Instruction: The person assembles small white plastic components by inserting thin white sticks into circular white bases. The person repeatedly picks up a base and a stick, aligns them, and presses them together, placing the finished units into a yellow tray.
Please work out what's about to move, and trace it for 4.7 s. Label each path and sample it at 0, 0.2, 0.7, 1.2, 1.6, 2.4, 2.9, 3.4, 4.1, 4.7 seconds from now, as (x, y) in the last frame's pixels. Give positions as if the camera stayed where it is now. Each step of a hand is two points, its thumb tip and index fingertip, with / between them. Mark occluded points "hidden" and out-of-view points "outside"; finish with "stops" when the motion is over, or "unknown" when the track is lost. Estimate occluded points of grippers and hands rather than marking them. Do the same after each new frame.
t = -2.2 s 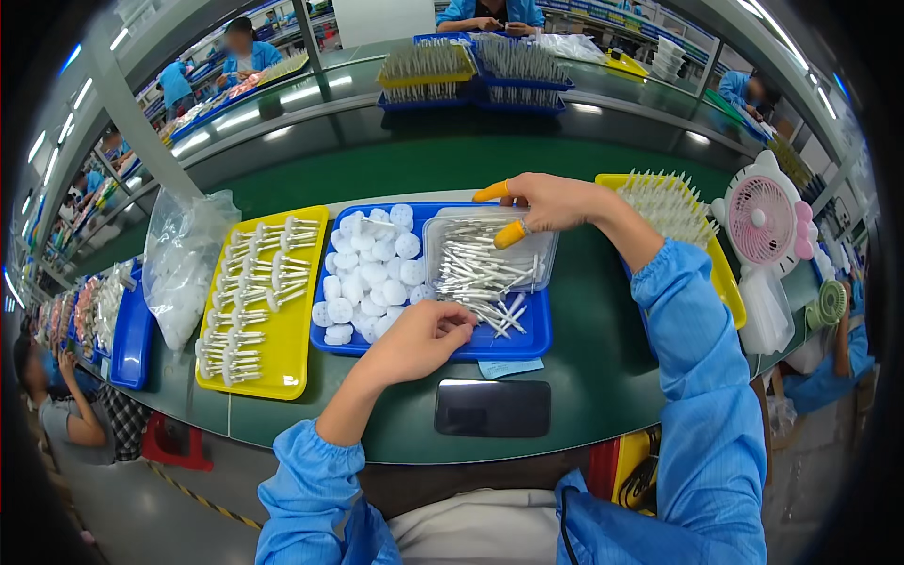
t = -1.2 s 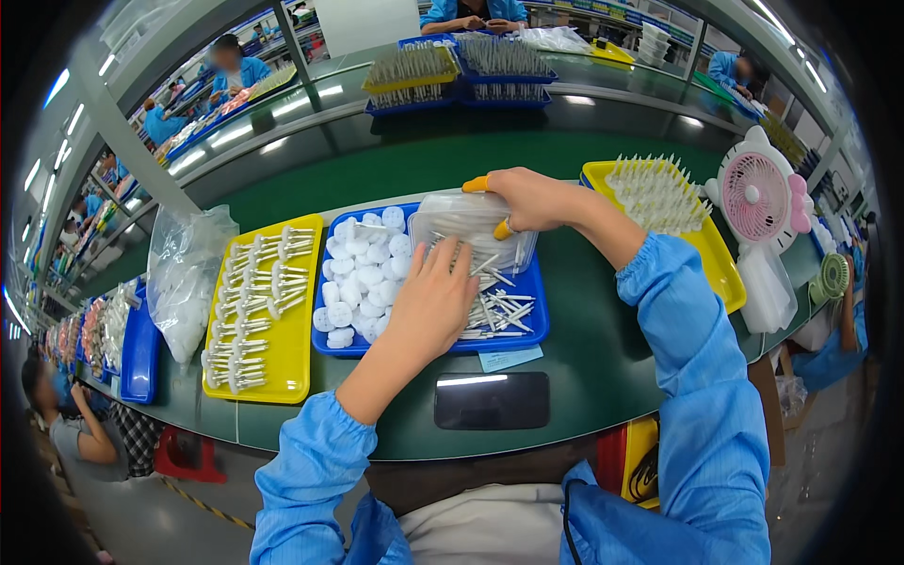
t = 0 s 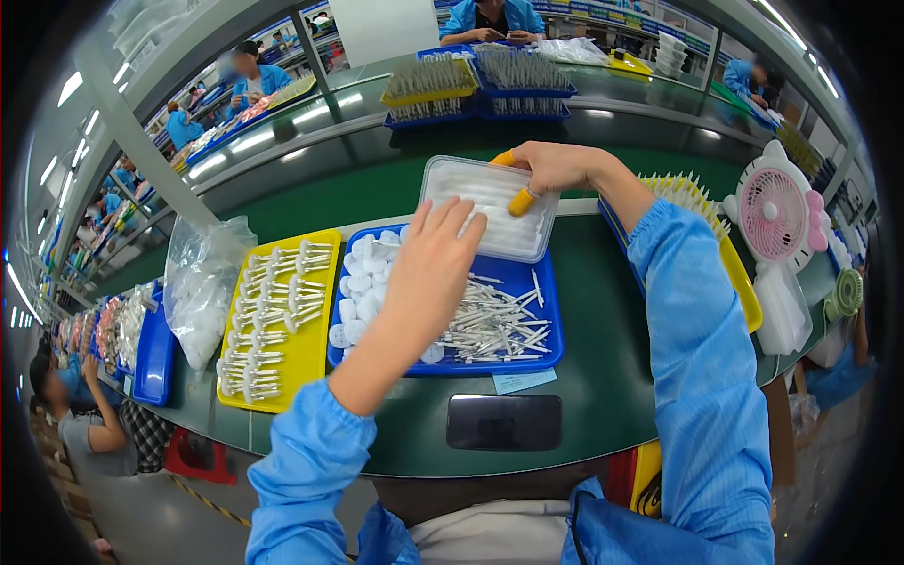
clear plastic container: (489, 209) (485, 236) (479, 271) (480, 212) (503, 218) (511, 185) (479, 202) (491, 190) (439, 224) (488, 226)
white liner sheet: (489, 209) (492, 241) (482, 255) (452, 180) (384, 210) (345, 240) (338, 223) (359, 251) (481, 308) (498, 247)
left hand: (470, 247)/(479, 222) (460, 272)/(471, 240) (451, 245)/(448, 235) (435, 200)/(424, 205) (361, 219)/(385, 214) (314, 261)/(345, 241) (314, 236)/(339, 245) (344, 289)/(347, 294) (489, 286)/(488, 275) (490, 285)/(493, 270)
right hand: (520, 219)/(492, 181) (516, 242)/(484, 210) (481, 236)/(477, 246) (515, 181)/(489, 199) (499, 176)/(491, 183) (527, 141)/(529, 132) (489, 214)/(493, 160) (522, 143)/(516, 125) (479, 196)/(468, 175) (511, 185)/(511, 171)

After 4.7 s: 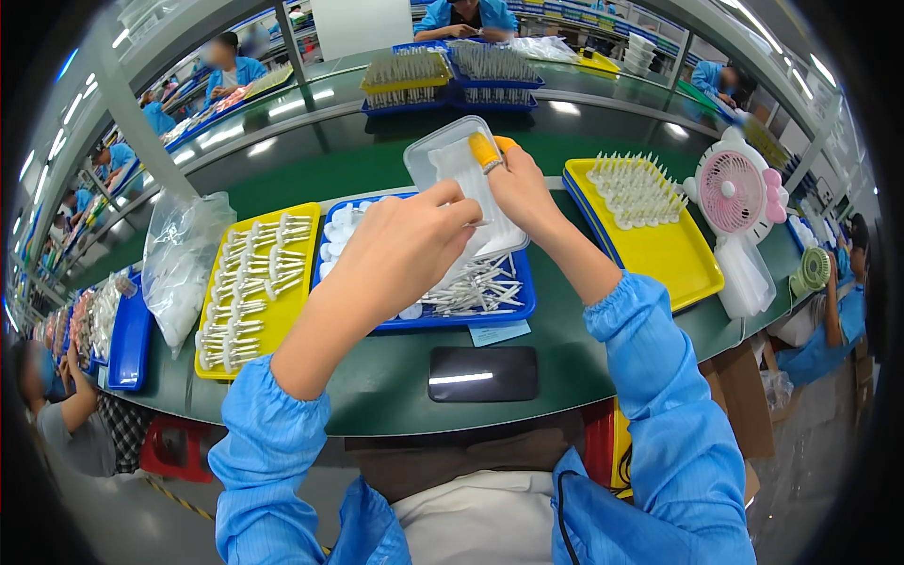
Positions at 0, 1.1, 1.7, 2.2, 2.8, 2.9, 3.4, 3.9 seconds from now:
clear plastic container: (463, 191) (522, 203) (779, 260) (739, 281) (731, 273) (741, 270) stops
white liner sheet: (473, 205) (524, 197) (778, 265) (738, 282) (728, 271) (736, 269) hidden hidden
thin white stick: hidden hidden (353, 197) (361, 179) (382, 217) (395, 230) (465, 324) hidden
left hand: (467, 239)/(469, 226) (515, 195)/(496, 170) (338, 192)/(342, 194) (348, 184)/(351, 177) (371, 230)/(377, 219) (380, 243)/(393, 228) (451, 334)/(474, 276) (348, 234)/(336, 223)
right hand: (483, 159)/(483, 148) (533, 198)/(533, 182) (791, 264)/(789, 243) (749, 269)/(757, 245) (733, 261)/(735, 260) (750, 243)/(751, 235) (483, 350)/(471, 320) (468, 300)/(454, 276)

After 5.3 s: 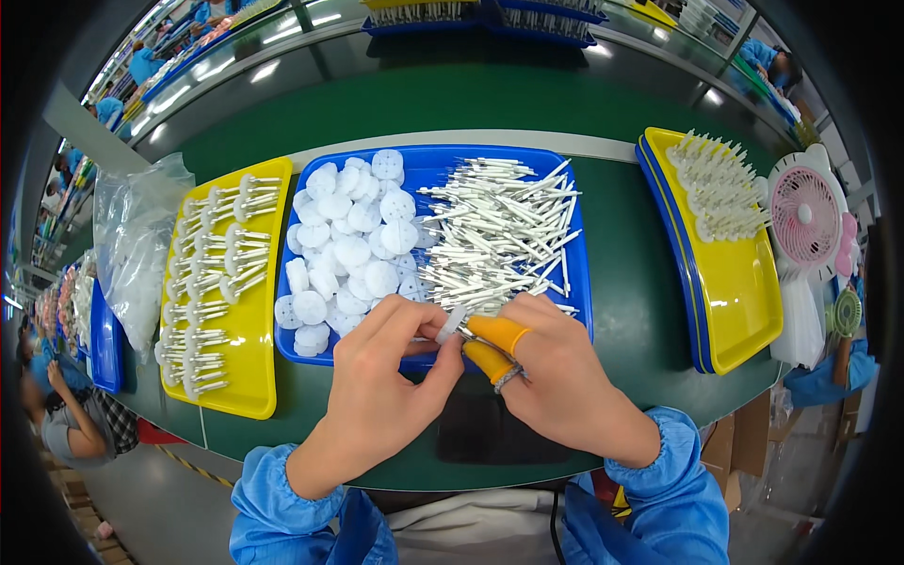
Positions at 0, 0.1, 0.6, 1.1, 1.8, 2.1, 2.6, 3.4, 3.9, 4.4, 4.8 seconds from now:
round white plastic base: (451, 325) (451, 326) (440, 313) (369, 276) (432, 316) (433, 315) (433, 317) (443, 325) (435, 319) (235, 329) (235, 309)
thin white stick: (468, 333) (468, 334) (464, 339) (402, 316) (442, 371) (461, 344) hidden hidden hidden (264, 335) (258, 314)
thin white stick: hidden hidden hidden hidden (458, 326) (459, 323) (452, 328) (458, 334) (451, 327) (266, 322) (260, 305)
left hand: (448, 339)/(442, 321) (446, 339)/(443, 323) (429, 327)/(426, 310) (374, 285)/(364, 271) (428, 331)/(432, 303) (435, 331)/(422, 315) (433, 333)/(422, 318) (439, 341)/(436, 320) (430, 337)/(427, 318) (238, 334)/(232, 331) (235, 318)/(228, 321)
right hand: (496, 373)/(480, 343) (498, 376)/(481, 346) (503, 340)/(489, 320) (537, 342)/(529, 317) (511, 369)/(484, 337) (507, 367)/(479, 330) (498, 374)/(475, 340) (489, 377)/(471, 349) (486, 358)/(468, 333) (509, 320)/(501, 306) (527, 283)/(513, 265)

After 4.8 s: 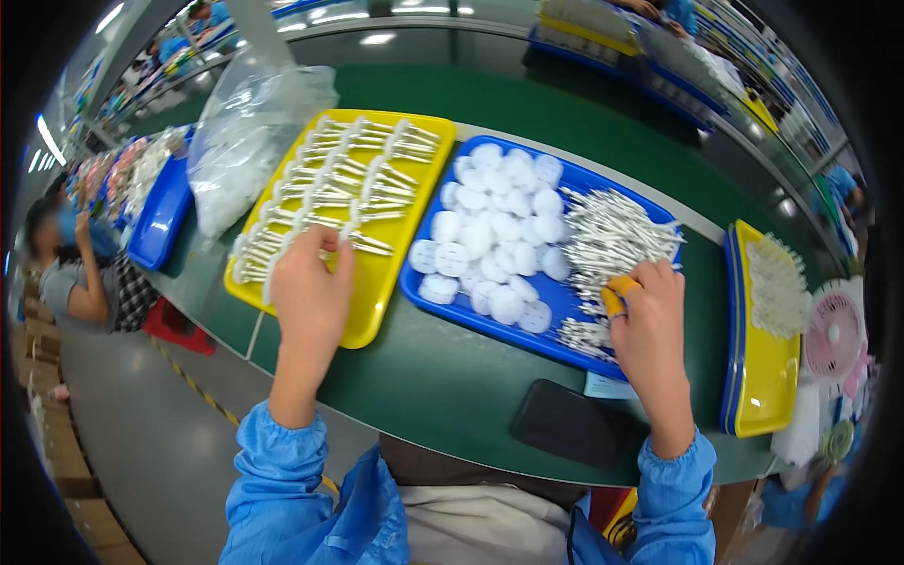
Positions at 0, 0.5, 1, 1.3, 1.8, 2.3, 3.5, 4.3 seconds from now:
round white plastic base: hidden hidden hidden hidden (503, 257) (559, 314) (555, 310) (557, 324)
thin white stick: hidden hidden (576, 340) (561, 343) (556, 346) (585, 322) (577, 326) (569, 334)
left hand: (343, 243)/(333, 243) (491, 298)/(498, 268) (531, 324)/(539, 304) (525, 309)/(531, 294) (509, 274)/(510, 258) (563, 318)/(566, 294) (549, 325)/(544, 307) (545, 339)/(553, 319)
right hand: (622, 310)/(618, 291) (614, 358)/(608, 344) (619, 336)/(617, 326) (590, 358)/(575, 338) (573, 374)/(560, 346) (591, 373)/(593, 326) (585, 380)/(584, 339) (577, 364)/(574, 336)

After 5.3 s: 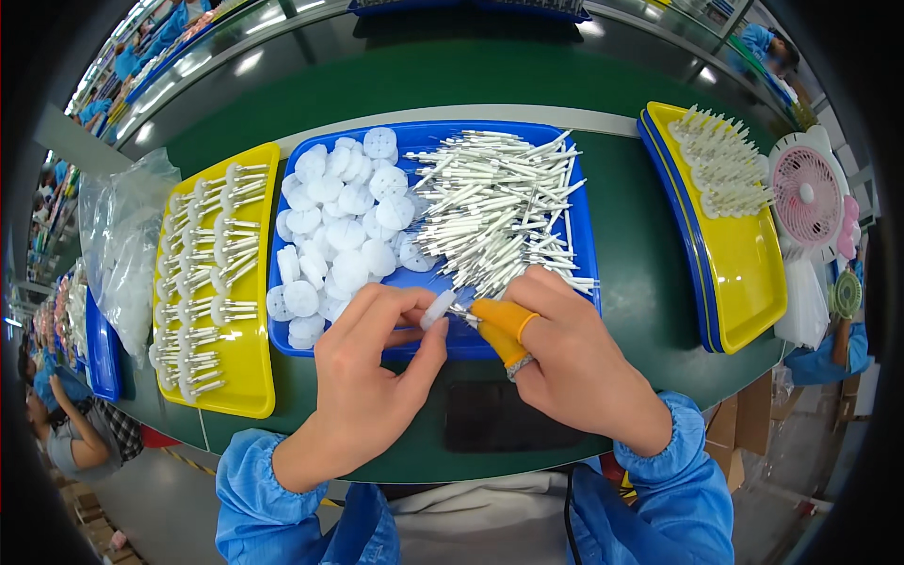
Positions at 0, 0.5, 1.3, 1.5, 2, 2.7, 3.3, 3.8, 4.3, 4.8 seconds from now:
round white plastic base: (438, 309) (446, 317) (432, 308) (433, 309) (438, 315) (445, 315) (429, 301) (413, 295) (434, 306) (433, 310)
thin white stick: hidden hidden (458, 345) (456, 349) (454, 366) (456, 353) (457, 343) (437, 342) (456, 359) (442, 346)
thin white stick: (468, 316) (461, 324) (463, 338) (466, 343) (471, 360) (467, 344) (464, 331) (453, 330) (466, 350) (450, 335)
thin white stick: hidden hidden hidden (562, 263) (463, 331) (461, 324) (464, 323) (458, 318) (477, 343) (457, 328)
thin white stick: hidden hidden hidden hidden hidden hidden hidden (518, 300) (466, 315) (451, 315)
left hand: (439, 325)/(432, 304) (444, 333)/(436, 317) (434, 327)/(429, 302) (431, 316)/(427, 295) (435, 326)/(431, 310) (444, 331)/(435, 315) (429, 317)/(426, 294) (418, 306)/(408, 294) (431, 323)/(427, 305) (434, 327)/(424, 312)
right hand: (516, 356)/(477, 316) (491, 374)/(473, 335) (534, 321)/(526, 297) (584, 297)/(578, 278) (519, 372)/(483, 333) (499, 369)/(479, 335) (522, 328)/(489, 295) (534, 323)/(520, 301) (515, 350)/(476, 313) (493, 363)/(474, 334)

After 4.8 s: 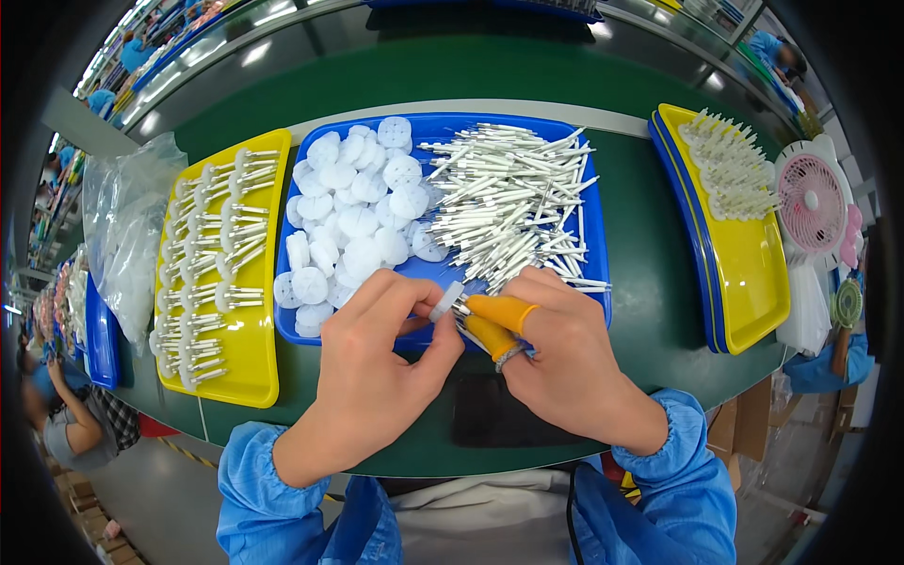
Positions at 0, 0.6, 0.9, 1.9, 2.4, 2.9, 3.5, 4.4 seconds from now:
round white plastic base: (446, 301) (406, 280) (266, 327) (223, 309) stops
round white plastic base: hidden hidden (383, 310) (385, 309) (470, 282) (476, 297) (479, 312) (456, 297)
thin white stick: (455, 336) (441, 321) (303, 347) (245, 319) stops
thin white stick: (462, 326) (445, 308) (308, 335) hidden hidden hidden hidden hidden
thin white stick: (470, 319) (448, 301) (307, 328) hidden hidden hidden hidden hidden
thin white stick: (463, 307) (450, 292) (306, 322) hidden hidden hidden hidden hidden
thin white stick: hidden hidden hidden (528, 294) (498, 303) (495, 303) (492, 319) (485, 346)
left hand: (446, 318)/(436, 303) (400, 297)/(396, 279) (268, 340)/(261, 331) (381, 323)/(373, 298) (463, 294)/(470, 269) (471, 313)/(464, 293) (475, 334)/(473, 307) (451, 308)/(453, 285)
right hand: (503, 356)/(486, 326) (550, 278)/(539, 256) (593, 259)/(576, 238) (543, 309)/(527, 278) (533, 343)/(500, 296) (535, 348)/(507, 306) (520, 361)/(512, 341) (527, 351)/(489, 315)

